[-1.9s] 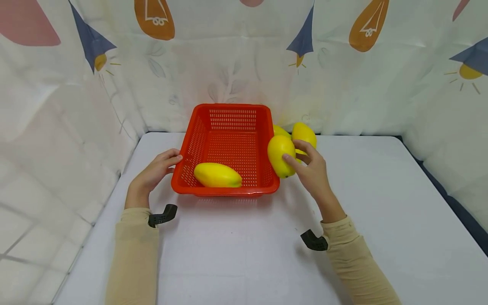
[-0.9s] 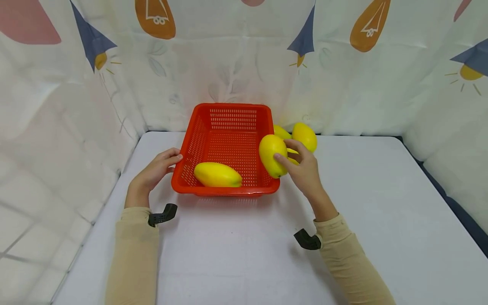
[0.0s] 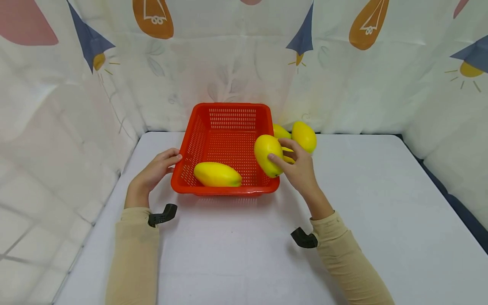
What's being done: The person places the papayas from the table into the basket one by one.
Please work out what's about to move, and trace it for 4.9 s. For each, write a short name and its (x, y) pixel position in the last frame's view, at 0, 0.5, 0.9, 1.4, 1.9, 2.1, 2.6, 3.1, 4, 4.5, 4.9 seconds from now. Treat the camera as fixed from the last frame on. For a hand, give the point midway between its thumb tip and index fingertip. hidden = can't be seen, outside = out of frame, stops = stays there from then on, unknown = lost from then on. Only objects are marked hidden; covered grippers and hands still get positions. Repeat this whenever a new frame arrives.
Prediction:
yellow papaya: (268, 156) (266, 157) (252, 173) stops
right hand: (267, 148) (264, 148) (265, 149) (270, 147) (276, 146) (278, 145) (282, 146) (284, 145) stops

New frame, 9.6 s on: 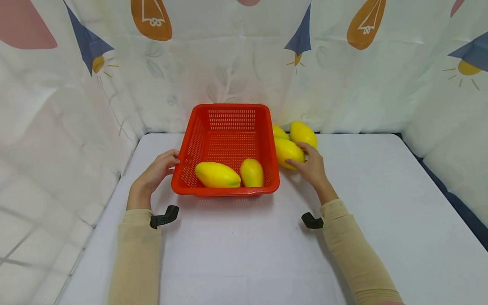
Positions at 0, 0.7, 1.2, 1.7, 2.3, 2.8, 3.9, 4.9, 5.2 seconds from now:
yellow papaya: (288, 153) (291, 150) (292, 148) (293, 144) (294, 143) (294, 141) (290, 137) (282, 135) (279, 135)
right hand: (286, 152) (290, 149) (292, 147) (295, 145) (295, 143) (296, 141) (293, 137) (285, 135) (282, 135)

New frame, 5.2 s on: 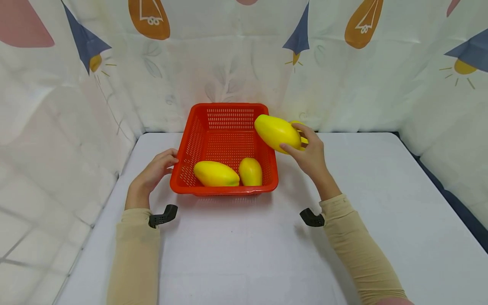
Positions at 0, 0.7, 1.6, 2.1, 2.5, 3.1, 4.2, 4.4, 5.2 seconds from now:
yellow papaya: (278, 134) (271, 134) (262, 134) (257, 137) (254, 138) (252, 140) (247, 147) (247, 147) (240, 139)
right hand: (280, 134) (274, 132) (262, 132) (257, 134) (254, 135) (250, 137) (245, 142) (245, 142) (252, 139)

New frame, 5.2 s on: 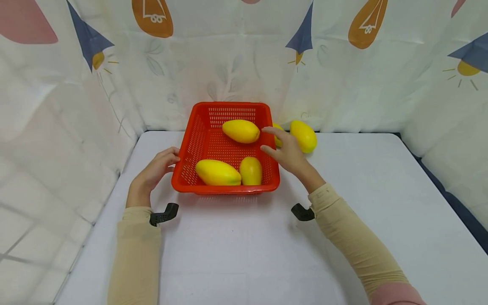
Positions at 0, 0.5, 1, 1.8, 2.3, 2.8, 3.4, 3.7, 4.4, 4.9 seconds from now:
right hand: (254, 138) (260, 138) (264, 138) (273, 137) (277, 136) (283, 136) (287, 136) (290, 136) (294, 135) (297, 135)

